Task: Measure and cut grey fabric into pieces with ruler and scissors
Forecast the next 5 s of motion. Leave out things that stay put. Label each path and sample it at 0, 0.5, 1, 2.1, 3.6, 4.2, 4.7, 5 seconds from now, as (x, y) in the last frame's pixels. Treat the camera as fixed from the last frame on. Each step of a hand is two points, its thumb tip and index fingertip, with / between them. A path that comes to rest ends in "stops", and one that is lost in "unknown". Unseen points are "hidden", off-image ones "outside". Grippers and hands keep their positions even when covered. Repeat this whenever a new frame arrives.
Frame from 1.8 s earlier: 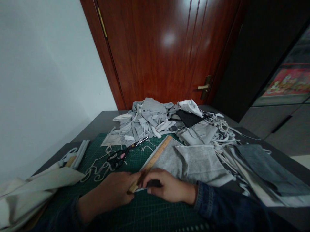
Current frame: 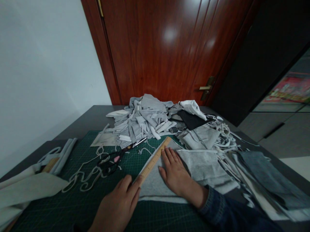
wooden ruler: (153, 164) (152, 164) (150, 168) (148, 173) (147, 174) (152, 163) (153, 161) (153, 160)
left hand: (134, 189)/(142, 178) (134, 191)/(142, 183) (130, 203)/(133, 189) (129, 182)/(130, 189) (121, 192)/(123, 195) (133, 192)/(139, 184) (134, 190)/(144, 179) (134, 191)/(143, 179)
right hand: (161, 168)/(162, 151) (172, 197)/(163, 181) (148, 181)/(140, 180) (148, 179)/(140, 180) (148, 178)/(138, 181) (147, 177)/(140, 180) (150, 173)/(143, 174) (149, 173)/(143, 174)

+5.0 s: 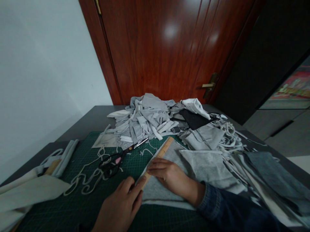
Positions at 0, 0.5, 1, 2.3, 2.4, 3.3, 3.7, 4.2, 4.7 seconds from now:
wooden ruler: (155, 162) (155, 162) (154, 163) (149, 173) (149, 173) (152, 167) (152, 165) (158, 158) (157, 159)
pink tailor's chalk: (118, 160) (118, 160) (118, 160) (117, 163) (118, 161) (116, 161) (158, 138) (168, 133) (168, 134)
left hand: (136, 193)/(145, 181) (135, 193)/(145, 179) (136, 192)/(145, 180) (117, 166)/(119, 158) (117, 162)/(118, 154) (116, 162)/(115, 161) (158, 137)/(157, 138) (168, 132)/(167, 134) (168, 133)/(167, 135)
right hand: (151, 175)/(145, 176) (152, 176)/(143, 175) (167, 169)/(159, 165) (159, 187)/(151, 167) (159, 187)/(151, 167) (157, 188)/(152, 163) (156, 188)/(152, 162) (156, 186)/(153, 161) (156, 185)/(153, 161)

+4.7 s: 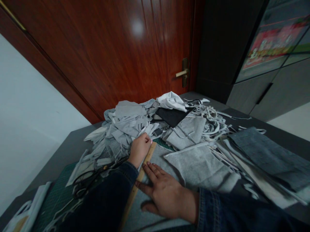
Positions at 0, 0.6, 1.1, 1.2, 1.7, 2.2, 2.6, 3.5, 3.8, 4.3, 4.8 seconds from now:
wooden ruler: (139, 179) (138, 183) (135, 191) (135, 191) (134, 196) (135, 195) (136, 194) (136, 188) (136, 185) (111, 153) (109, 155)
pink tailor's chalk: (151, 141) (147, 150) (140, 166) (138, 171) (128, 194) (118, 218) outside (92, 222) stops
black-handled scissors: (99, 172) (99, 172) (99, 172) (99, 172) (99, 172) (99, 172) (99, 172) (99, 172) (99, 172) (99, 172) (93, 181)
left hand: (151, 140)/(150, 142) (147, 149)/(146, 151) (140, 164)/(139, 167) (138, 168)/(136, 173) (130, 188)/(127, 196) (119, 212)/(118, 218) outside (123, 224)/(122, 217) (116, 220)/(118, 212) (83, 179)/(87, 176) (84, 191)/(93, 180)
right hand: (141, 213)/(135, 183) (141, 215)/(135, 184) (142, 214)/(136, 184) (143, 214)/(136, 184) (145, 213)/(136, 185) (146, 211)/(137, 186) (147, 210)/(137, 185) (145, 213)/(136, 186) (149, 207)/(139, 174) (149, 207)/(143, 176) (144, 217)/(140, 199)

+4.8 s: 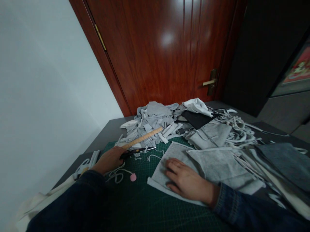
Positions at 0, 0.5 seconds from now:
left hand: (123, 160)/(128, 155) (129, 165)/(133, 155)
right hand: (167, 188)/(164, 176) (165, 198)/(156, 181)

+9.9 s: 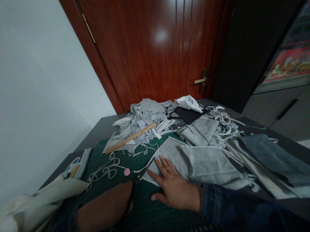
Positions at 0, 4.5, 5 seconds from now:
right hand: (151, 203)/(147, 172) (155, 188)/(156, 162) (154, 189)/(155, 163)

